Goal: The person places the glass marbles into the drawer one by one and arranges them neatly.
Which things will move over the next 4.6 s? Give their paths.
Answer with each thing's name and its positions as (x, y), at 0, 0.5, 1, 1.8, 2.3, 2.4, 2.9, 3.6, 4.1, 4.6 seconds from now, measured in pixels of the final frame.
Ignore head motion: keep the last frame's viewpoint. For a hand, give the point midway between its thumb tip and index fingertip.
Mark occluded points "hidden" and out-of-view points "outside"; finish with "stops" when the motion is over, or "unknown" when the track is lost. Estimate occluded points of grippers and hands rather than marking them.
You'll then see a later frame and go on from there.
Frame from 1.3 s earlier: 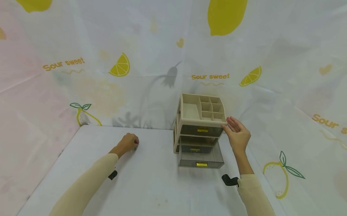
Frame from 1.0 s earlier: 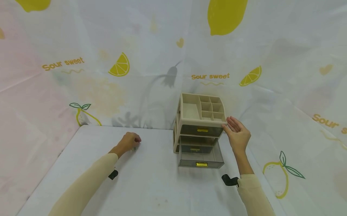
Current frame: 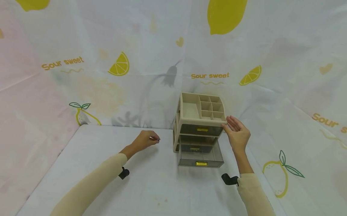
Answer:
small glass marble: (159, 141) (172, 140) (180, 143) (189, 152) (191, 158) (191, 158) hidden hidden hidden hidden
left hand: (156, 142) (169, 141) (178, 143) (186, 154) (189, 161) (189, 161) (188, 162) (189, 163) stops

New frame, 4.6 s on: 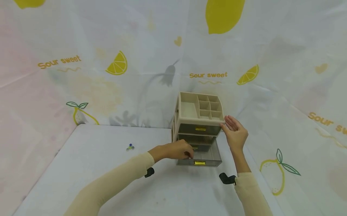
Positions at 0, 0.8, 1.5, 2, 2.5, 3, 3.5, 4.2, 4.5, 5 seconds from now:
left hand: (189, 160) (176, 146) (150, 143) (135, 140) (127, 142) (129, 145) stops

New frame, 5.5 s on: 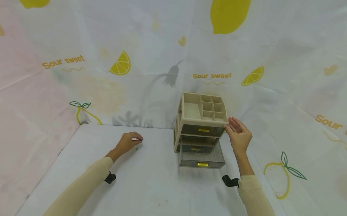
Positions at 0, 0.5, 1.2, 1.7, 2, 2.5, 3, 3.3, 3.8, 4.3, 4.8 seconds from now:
blue glass marble: (142, 140) (155, 139) (171, 140) (184, 143) (188, 148) (193, 151) hidden hidden hidden hidden hidden
left hand: (139, 141) (151, 140) (168, 141) (181, 144) (184, 149) (191, 154) (191, 162) (186, 160) (185, 160) (185, 161) (189, 159)

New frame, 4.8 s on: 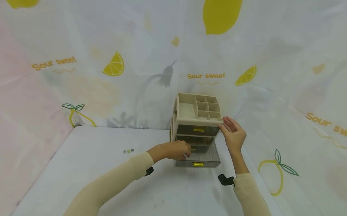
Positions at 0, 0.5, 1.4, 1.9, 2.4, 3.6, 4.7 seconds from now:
dark green glass marble: (132, 150) (132, 150) (132, 150) (133, 151) (133, 151) (134, 150) (149, 146)
left hand: (184, 159) (172, 142) (132, 147) (130, 152) (130, 151) (132, 151) (146, 147)

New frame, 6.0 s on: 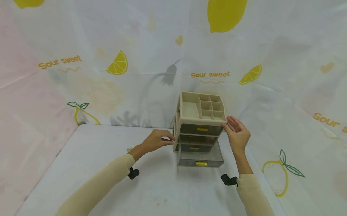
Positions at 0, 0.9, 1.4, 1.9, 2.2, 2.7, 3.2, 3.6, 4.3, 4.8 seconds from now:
dark green glass marble: (173, 142) (190, 145) (193, 153) (194, 157) hidden hidden hidden hidden hidden hidden
left hand: (171, 143) (188, 147) (192, 155) (192, 159) (191, 162) (192, 163) (193, 163) (193, 163) (196, 160) (193, 148)

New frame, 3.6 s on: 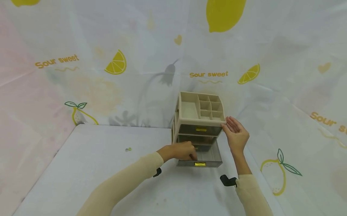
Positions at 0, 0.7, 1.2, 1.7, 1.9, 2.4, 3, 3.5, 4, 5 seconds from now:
left hand: (192, 162) (195, 160) (192, 148) (169, 138) (156, 138) (130, 143) (123, 151) (122, 152) (123, 151) (126, 149)

